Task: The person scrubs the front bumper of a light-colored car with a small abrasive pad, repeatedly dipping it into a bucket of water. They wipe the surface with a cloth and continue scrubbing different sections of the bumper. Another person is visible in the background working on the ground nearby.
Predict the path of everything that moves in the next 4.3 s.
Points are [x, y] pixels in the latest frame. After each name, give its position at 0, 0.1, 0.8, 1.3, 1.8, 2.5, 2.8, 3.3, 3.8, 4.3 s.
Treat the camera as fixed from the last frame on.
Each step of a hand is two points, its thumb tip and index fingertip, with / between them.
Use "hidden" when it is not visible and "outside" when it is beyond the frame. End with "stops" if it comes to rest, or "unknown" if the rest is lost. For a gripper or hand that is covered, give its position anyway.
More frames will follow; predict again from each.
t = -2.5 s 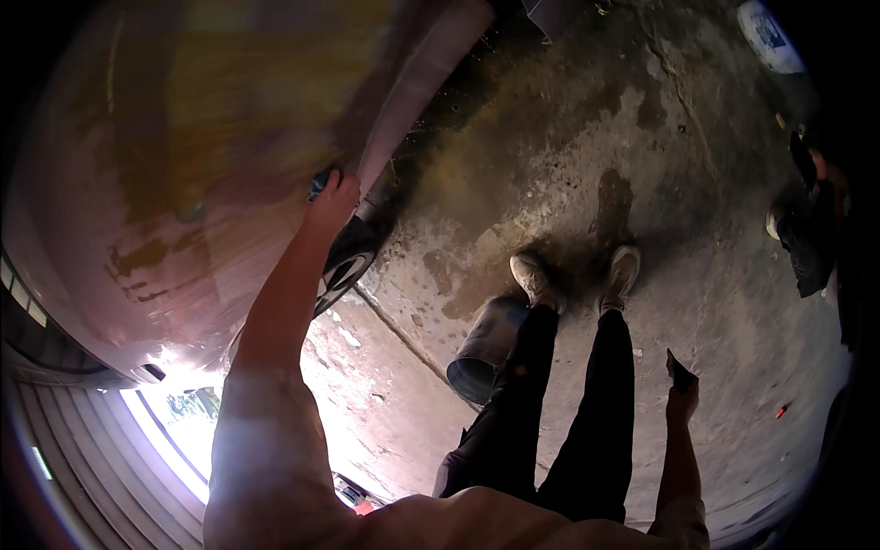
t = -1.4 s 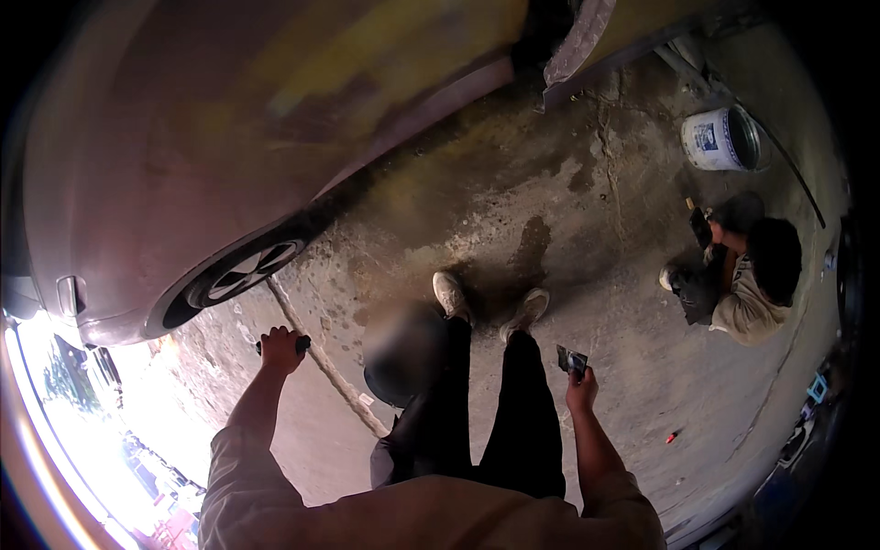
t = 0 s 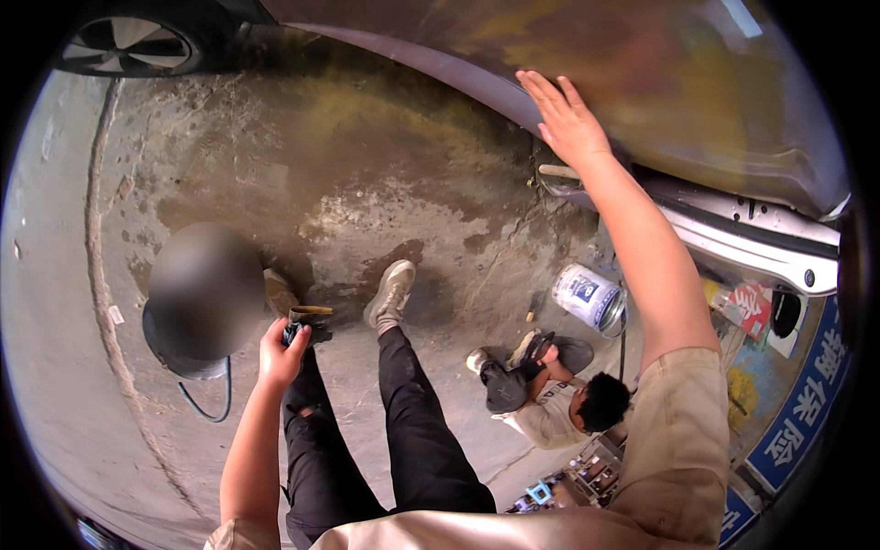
blue cloth: [290, 331] [303, 336] [331, 335] [327, 331] [354, 293] [200, 340] [190, 337] [171, 329] [146, 319] [317, 33]
dark abrasive sanding pad: [315, 322] [327, 324] [353, 326] [348, 322] [376, 275] [441, 256] [423, 270] [408, 296] [428, 278] [449, 259]
left hand: [308, 328]/[297, 332] [319, 331]/[307, 336] [344, 334]/[329, 337] [342, 331]/[324, 333] [368, 294]/[356, 298] [203, 333]/[209, 336] [232, 312]/[220, 314] [215, 351]/[206, 343] [155, 336]/[141, 316] [283, 68]/[331, 33]
right hand: [543, 122]/[525, 82] [519, 107]/[495, 71] [525, 113]/[506, 79] [522, 102]/[494, 73] [403, 235]/[396, 190] [432, 261]/[435, 251] [411, 278]/[416, 261] [400, 301]/[402, 294] [421, 285]/[421, 271] [461, 250]/[448, 238]

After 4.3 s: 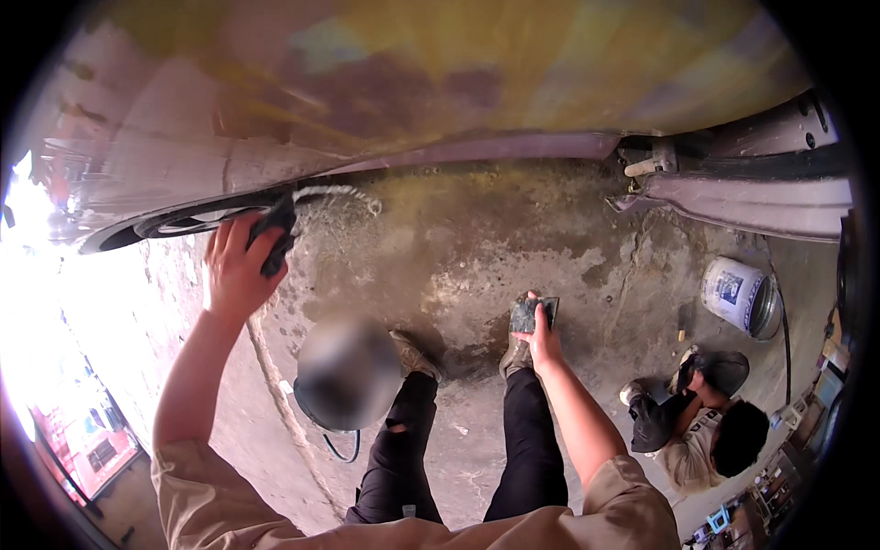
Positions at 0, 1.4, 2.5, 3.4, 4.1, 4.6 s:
blue cloth: [275, 231] [404, 137] [416, 127] [395, 135] [395, 152] [389, 159]
dark abrasive sanding pad: [532, 315] [486, 156] [479, 148] [406, 163] [554, 151] [465, 148]
left hand: [273, 258]/[277, 231] [389, 106]/[390, 116] [387, 98]/[385, 110] [395, 109]/[392, 121] [358, 104]/[354, 118] [380, 124]/[366, 135]
right hand: [538, 304]/[531, 292] [498, 134]/[451, 134] [490, 127]/[440, 132] [417, 142]/[371, 148] [557, 128]/[510, 119] [487, 123]/[437, 123]

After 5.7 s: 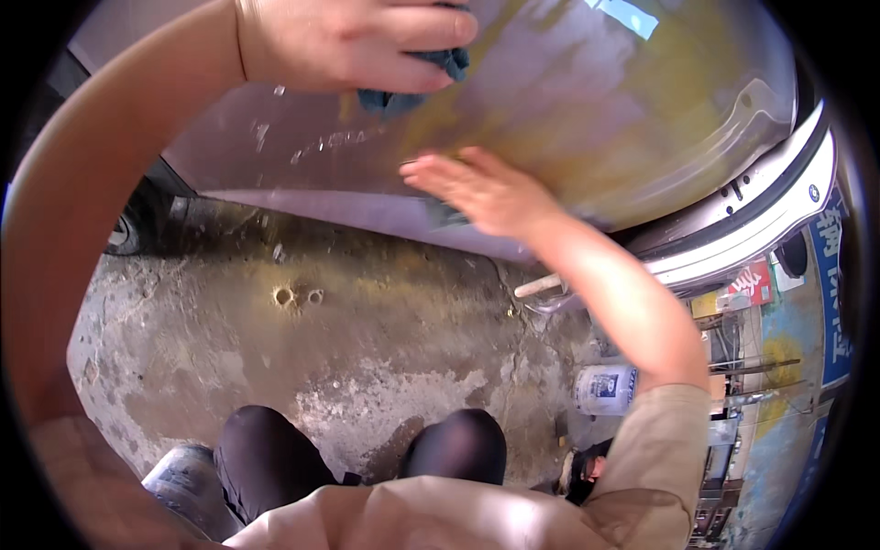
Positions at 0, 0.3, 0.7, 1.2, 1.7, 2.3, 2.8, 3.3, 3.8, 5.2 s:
blue cloth: [406, 94] [417, 62] [442, 106] [563, 215] [464, 172] [223, 146] [232, 162] [426, 276] [524, 350] [715, 400]
dark abrasive sanding pad: [447, 209] [397, 239] [440, 315] [479, 340] [505, 332] [490, 320] [464, 322] [442, 326] [546, 337] [699, 463]
left hand: [429, 80]/[435, 69] [404, 54]/[437, 63] [464, 177]/[473, 174] [532, 235]/[538, 230] [443, 222]/[449, 217] [234, 203]/[235, 200] [253, 231]/[271, 219] [442, 349]/[473, 319] unknown
right hand: [466, 194]/[413, 174] [421, 230]/[382, 201] [440, 335]/[433, 296] [470, 350]/[482, 327] [495, 333]/[514, 313] [489, 326]/[501, 311] [476, 323]/[466, 311] [487, 299]/[433, 278] [559, 343]/[511, 334] [753, 457]/[647, 375]

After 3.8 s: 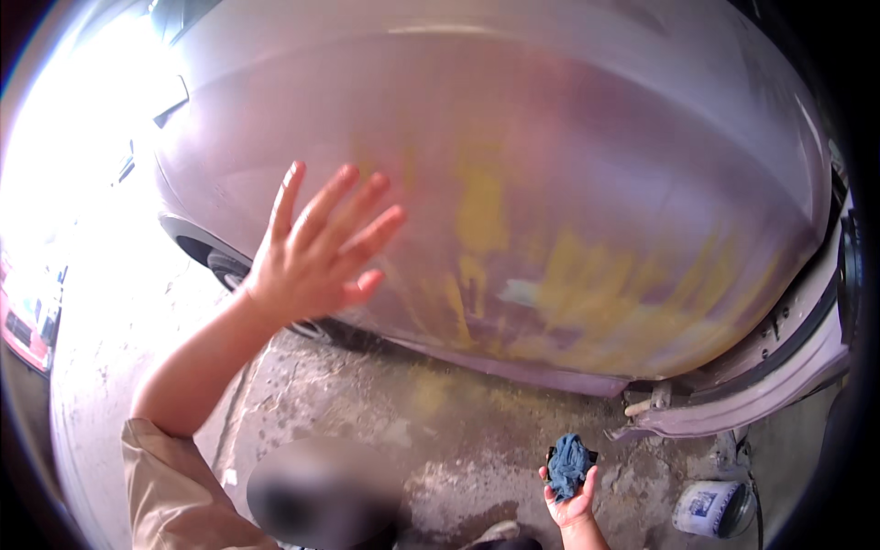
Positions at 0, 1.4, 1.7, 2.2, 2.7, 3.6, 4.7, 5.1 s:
blue cloth: [568, 465] [402, 465] [425, 371] outside [437, 31] [528, 19] [526, 7] [531, 1]
dark abrasive sanding pad: [590, 458] [437, 509] [472, 463] [541, 466] [433, 439] [418, 168] [488, 152] [518, 158]
left hand: [376, 277]/[411, 219] [417, 494]/[407, 447] [434, 405]/[427, 358] [410, 15]/outside [437, 33]/[470, 11] [531, 28]/outside [542, 20]/outside [540, 20]/outside
right hand: [597, 464]/[564, 451] [445, 524]/[457, 476] [468, 474]/[457, 462] [537, 468]/[543, 466] [424, 420]/[445, 422] [395, 157]/[476, 162] [433, 127]/[543, 157] [460, 132]/[568, 170]

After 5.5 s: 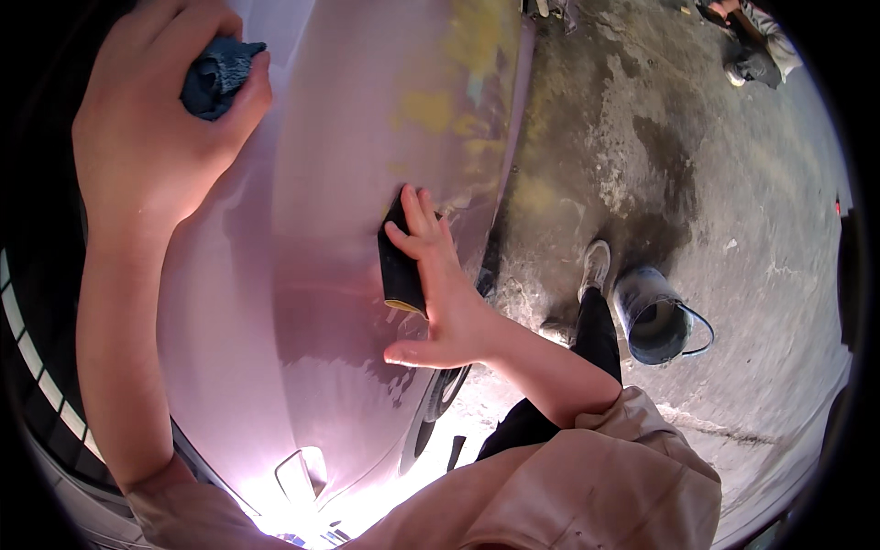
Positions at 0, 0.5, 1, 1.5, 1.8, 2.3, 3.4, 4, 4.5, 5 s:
blue cloth: [220, 77] [222, 71] [223, 65] [215, 75] [216, 53] [222, 84] [251, 1] outside outside outside
dark abrasive sanding pad: [400, 258] [404, 244] [396, 89] [378, 234] [402, 103] [401, 202] [380, 170] [416, 106] [386, 171] [395, 190]
left hand: [244, 58]/[226, 33] [245, 55]/[229, 28] [251, 51]/[237, 20] [241, 52]/[226, 33] [255, 39]/[236, 19] [250, 69]/[229, 56] outside outside outside outside
right hand: [379, 341]/[393, 222] [391, 287]/[409, 215] [367, 147]/[390, 69] [357, 223]/[361, 155] [373, 147]/[395, 75] [377, 212]/[395, 146] [370, 172]/[378, 104] [407, 115]/[411, 58] [380, 173]/[396, 113] [374, 208]/[388, 141]

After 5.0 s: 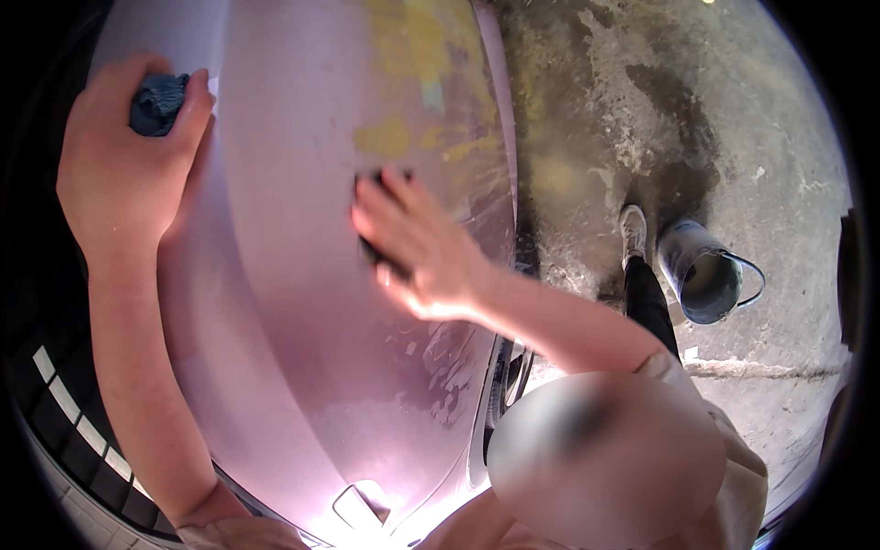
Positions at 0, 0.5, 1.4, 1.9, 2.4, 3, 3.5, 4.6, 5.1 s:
blue cloth: [158, 103] [147, 110] [145, 172] [143, 190] [125, 183] [120, 178] [112, 171] [142, 132] [138, 116]
dark abrasive sanding pad: [381, 231] [384, 130] [395, 238] [393, 239] [391, 137] [399, 264] [410, 150] [361, 294] [358, 153]
left hand: [183, 83]/[149, 83] [181, 87]/[149, 87] [179, 134]/[149, 137] [178, 150]/[144, 158] [171, 146]/[135, 153] [167, 132]/[125, 137] [150, 139]/[113, 142] [182, 103]/[139, 99] [183, 89]/[146, 85]
right hand: [367, 253]/[358, 186] [373, 186]/[365, 120] [382, 243]/[377, 184] [388, 252]/[373, 198] [379, 196]/[370, 128] [380, 276]/[367, 219] [384, 211]/[383, 148] [330, 351]/[323, 223] [320, 236]/[361, 96]

